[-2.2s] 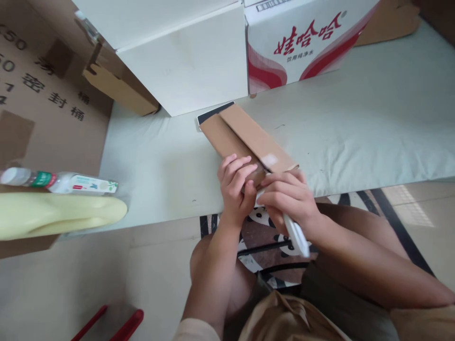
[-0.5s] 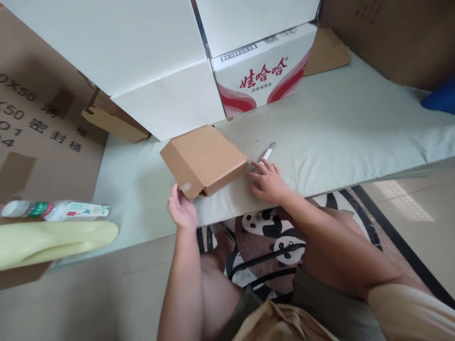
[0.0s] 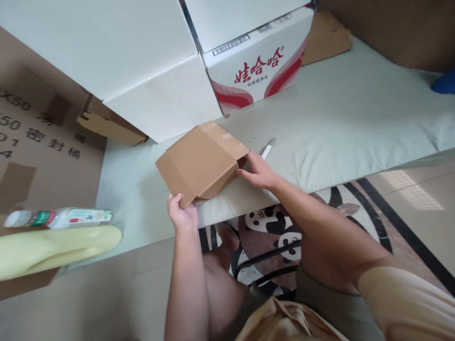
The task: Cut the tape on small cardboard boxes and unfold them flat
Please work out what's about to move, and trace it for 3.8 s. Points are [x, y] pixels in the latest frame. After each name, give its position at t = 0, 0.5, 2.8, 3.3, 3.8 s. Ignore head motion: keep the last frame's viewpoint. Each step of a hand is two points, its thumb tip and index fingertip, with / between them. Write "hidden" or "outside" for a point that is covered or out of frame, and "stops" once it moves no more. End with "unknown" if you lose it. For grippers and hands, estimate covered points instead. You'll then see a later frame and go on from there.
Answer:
small brown cardboard box: [203, 163] [205, 172] hidden [220, 179] [220, 158]
right hand: [236, 170]/[234, 156] [238, 184]/[235, 170] unknown

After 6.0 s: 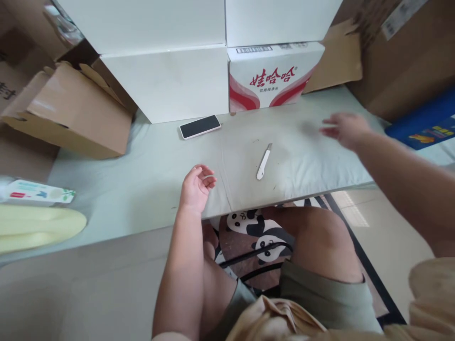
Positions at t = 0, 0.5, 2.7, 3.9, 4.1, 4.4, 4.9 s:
small brown cardboard box: [77, 114] [77, 114] [245, 161] [233, 167] [233, 172] [217, 166] [199, 139]
white utility knife: [264, 162] [255, 155] [338, 151] [313, 148] [328, 155] [324, 157] [286, 168]
left hand: [202, 167]/[203, 168] [187, 188]/[180, 187] [180, 172]/[192, 152] [210, 172]/[191, 156] [206, 172]/[204, 161] [183, 171]/[189, 163] [187, 166]/[196, 163]
right hand: [326, 114]/[326, 120] [247, 169]/[254, 170] [299, 144]/[287, 132] [290, 142]/[276, 133] [298, 145]/[275, 158] [294, 145]/[278, 143] [262, 170]/[242, 158]

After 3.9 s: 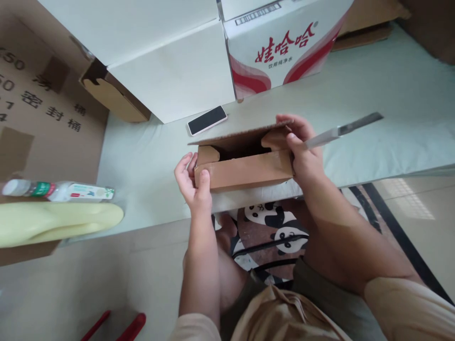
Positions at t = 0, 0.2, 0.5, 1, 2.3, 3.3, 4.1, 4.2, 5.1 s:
small brown cardboard box: [243, 159] [245, 164] [230, 158] [208, 132] [232, 152] [231, 151] [229, 151] [230, 152] [230, 148]
white utility knife: [331, 135] [357, 141] [356, 141] [303, 161] [301, 139] [277, 199] [265, 202] [275, 203] [285, 147]
left hand: [207, 173]/[188, 157] [204, 172]/[203, 161] [184, 171]/[190, 163] [191, 165]/[201, 161] [234, 189]/[234, 164] [234, 190]/[235, 164] [231, 190]/[231, 168] stops
right hand: [296, 131]/[280, 122] [308, 134]/[280, 151] [305, 133]/[287, 131] [262, 168]/[240, 155] [296, 139]/[298, 132] [260, 195]/[262, 206] [254, 201]/[255, 209] [260, 201]/[256, 207] [273, 161]/[278, 142]

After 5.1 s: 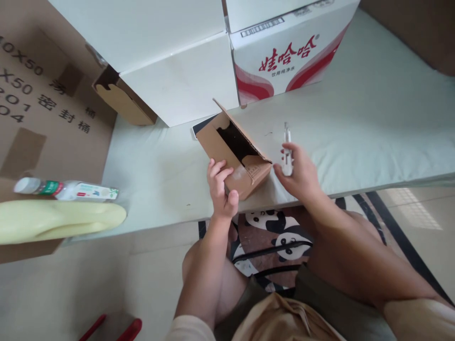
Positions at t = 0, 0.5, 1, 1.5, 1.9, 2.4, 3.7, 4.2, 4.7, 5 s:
small brown cardboard box: [233, 152] [230, 154] [225, 153] [236, 152] [241, 147] [239, 147] [236, 181] [238, 175] [239, 168] [233, 162]
white utility knife: [287, 152] [276, 151] [263, 157] stops
left hand: [235, 192]/[234, 170] [230, 195]/[230, 173] [201, 186]/[202, 169] [222, 177]/[221, 168] [226, 175]/[221, 168] [223, 179]/[212, 165] unknown
right hand: [275, 165]/[280, 147] [270, 169]/[262, 165] [274, 161]/[265, 157] [256, 181]/[265, 148] [261, 173]/[276, 145] [264, 170]/[275, 149] [301, 148]/[295, 147] unknown

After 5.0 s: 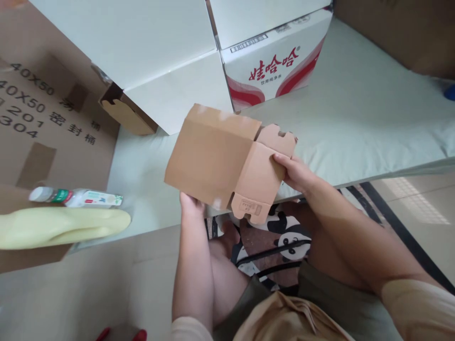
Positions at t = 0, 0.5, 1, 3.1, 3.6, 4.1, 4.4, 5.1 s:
small brown cardboard box: [229, 163] [276, 169] [365, 33] hidden hidden [335, 47] stops
small brown cardboard box: [127, 112] [127, 112] [127, 112] [117, 137] [204, 176] [241, 163] [237, 162] [240, 168]
white utility knife: hidden hidden [257, 160] [112, 143] [262, 169] [305, 151] [305, 160] [286, 158]
left hand: [187, 174]/[193, 171] [201, 175]/[209, 174] [206, 171]/[211, 173] [158, 188]/[160, 191] [138, 190]/[151, 176] unknown
right hand: [271, 155]/[268, 153] [326, 175]/[334, 193] [379, 63]/[369, 83] [120, 144]/[129, 144] [239, 166]/[244, 179] [279, 157]/[273, 146] [281, 162]/[274, 145] [267, 164]/[272, 162]

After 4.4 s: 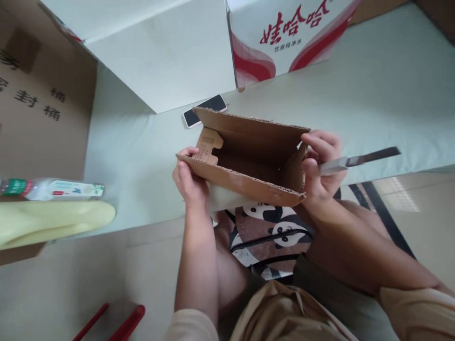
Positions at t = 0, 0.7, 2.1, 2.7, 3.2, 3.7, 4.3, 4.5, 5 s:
small brown cardboard box: hidden [212, 172] [206, 142] [236, 123] hidden hidden [245, 132] [244, 132] hidden
white utility knife: [348, 163] [311, 155] [284, 164] [291, 163] [292, 169] [283, 173] stops
left hand: [173, 161]/[198, 156] [191, 159]/[180, 154] [176, 155]/[189, 150] [202, 157]/[217, 167] [228, 169]/[227, 165] [209, 167]/[216, 146] [210, 166]/[215, 147] [209, 166]/[215, 147] [239, 182]/[234, 159]
right hand: [307, 161]/[301, 138] [283, 160]/[289, 158] [267, 172]/[249, 150] [276, 170]/[257, 150] [271, 172]/[255, 161] [261, 184]/[246, 171] stops

